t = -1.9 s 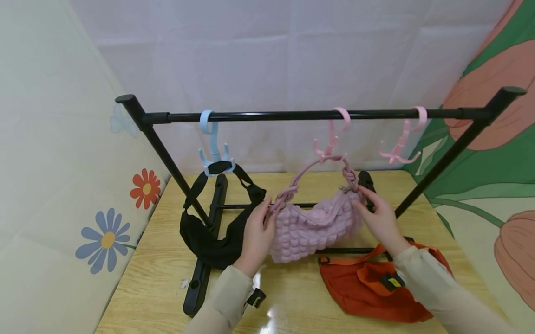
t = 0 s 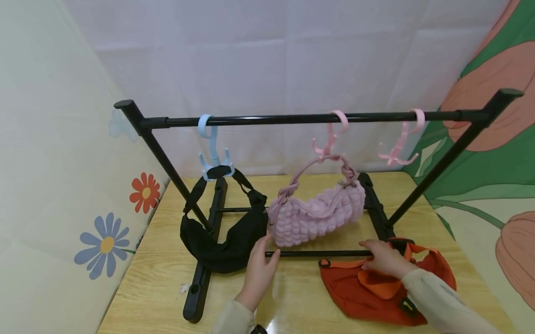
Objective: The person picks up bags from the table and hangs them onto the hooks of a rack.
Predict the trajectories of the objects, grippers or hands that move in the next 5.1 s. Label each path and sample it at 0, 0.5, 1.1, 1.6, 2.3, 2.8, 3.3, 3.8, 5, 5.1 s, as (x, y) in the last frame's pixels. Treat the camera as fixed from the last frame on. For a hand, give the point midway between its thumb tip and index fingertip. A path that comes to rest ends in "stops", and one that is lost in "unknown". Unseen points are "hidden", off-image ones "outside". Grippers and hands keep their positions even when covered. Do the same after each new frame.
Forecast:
red-orange bag with orange strap: (382, 290) (382, 290) (382, 290) (383, 290) (382, 291) (375, 284) (368, 265) (366, 269) stops
left hand: (278, 245) (278, 246) (280, 248) (283, 250) (286, 251) (302, 252) (305, 253) (311, 253) (323, 250) (322, 250)
right hand: (364, 257) (370, 260) (371, 254) (385, 248) (390, 229) (397, 219) (397, 218) (393, 216) (395, 217) (397, 216)

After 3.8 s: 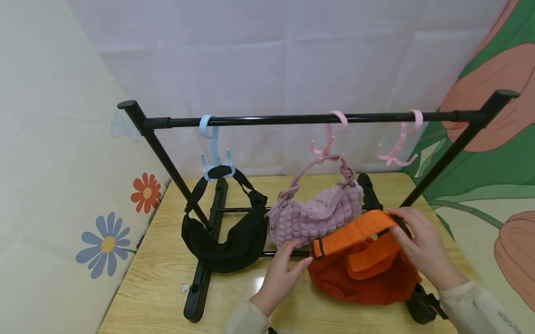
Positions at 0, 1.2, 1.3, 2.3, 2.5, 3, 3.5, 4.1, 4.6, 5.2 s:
red-orange bag with orange strap: (364, 267) (361, 270) (361, 269) (360, 264) (360, 262) (361, 263) (362, 256) (370, 249) (375, 244) (378, 238)
left hand: (310, 252) (323, 250) (322, 249) (323, 230) (323, 226) (326, 211) (330, 208) (337, 201) (341, 194) (343, 190)
right hand: (392, 216) (394, 216) (396, 215) (417, 203) (418, 201) (423, 199) (424, 194) (434, 179) (439, 170) (443, 162)

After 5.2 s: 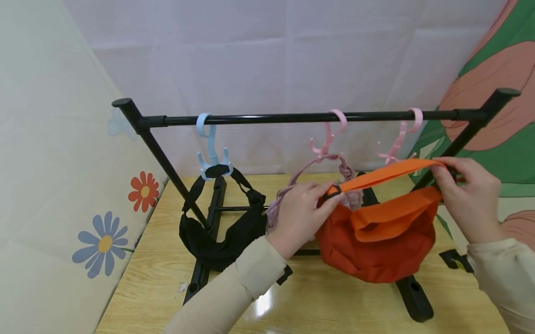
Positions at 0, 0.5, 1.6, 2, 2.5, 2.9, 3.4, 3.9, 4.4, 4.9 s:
left hand: (342, 189) (341, 184) (345, 181) (347, 184) (347, 185) (346, 185) (341, 186) (342, 183) (334, 179) (337, 178)
right hand: (443, 161) (441, 156) (429, 149) (423, 150) (422, 151) (417, 154) (412, 160) stops

